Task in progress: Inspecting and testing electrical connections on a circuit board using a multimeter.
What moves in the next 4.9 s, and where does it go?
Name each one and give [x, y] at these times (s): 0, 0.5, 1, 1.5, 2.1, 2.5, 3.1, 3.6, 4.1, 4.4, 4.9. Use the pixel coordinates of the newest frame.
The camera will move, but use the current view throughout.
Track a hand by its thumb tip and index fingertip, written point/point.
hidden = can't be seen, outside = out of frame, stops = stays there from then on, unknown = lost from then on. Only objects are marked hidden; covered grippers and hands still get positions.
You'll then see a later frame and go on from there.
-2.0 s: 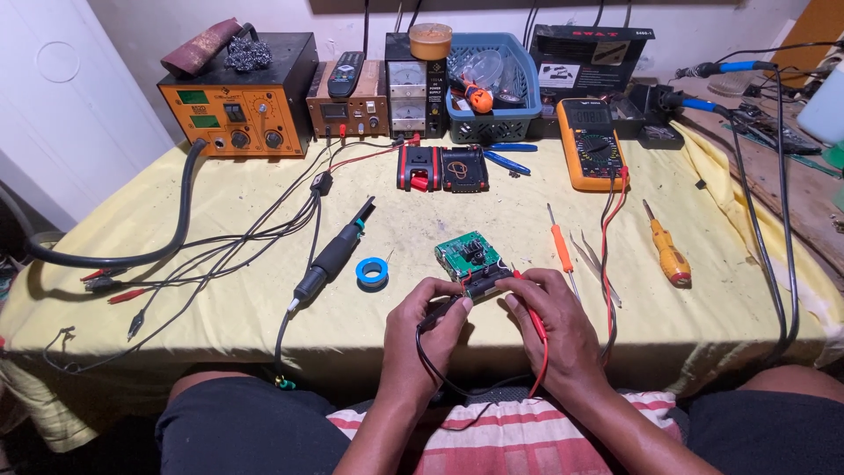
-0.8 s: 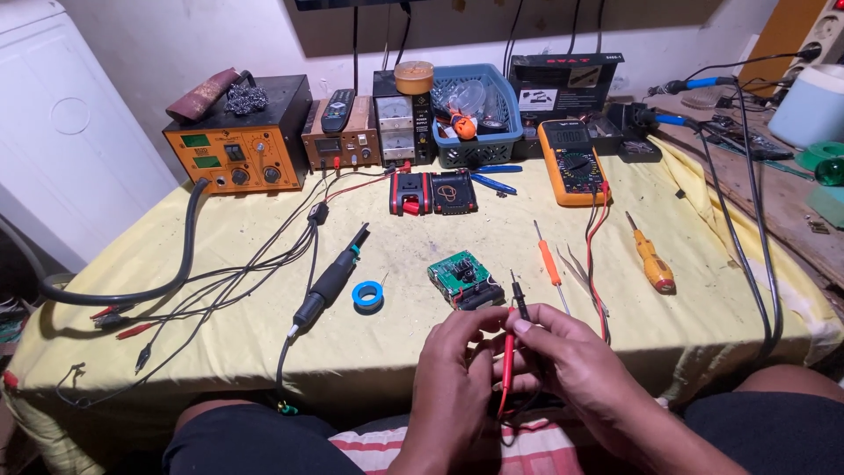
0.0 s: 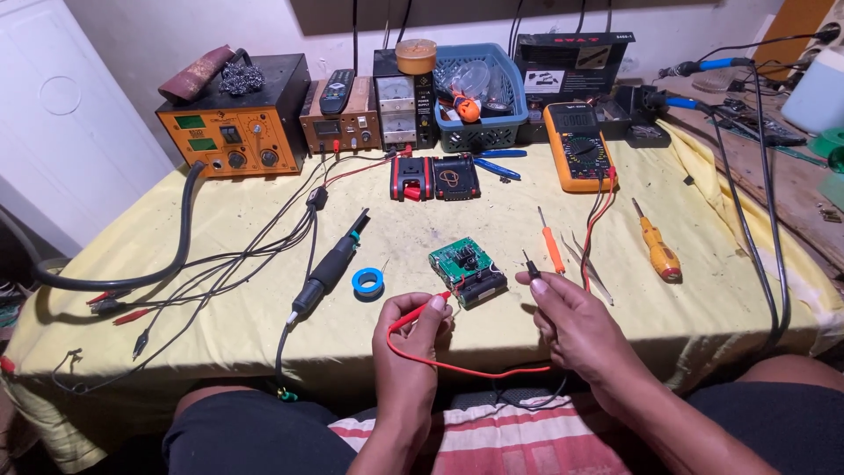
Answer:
black multimeter probe: [537, 277] [532, 284] [523, 285] [517, 290] stops
right hand: [534, 286]/[511, 281] [529, 285]/[514, 274] [518, 279]/[507, 276] [513, 283]/[505, 282] stops

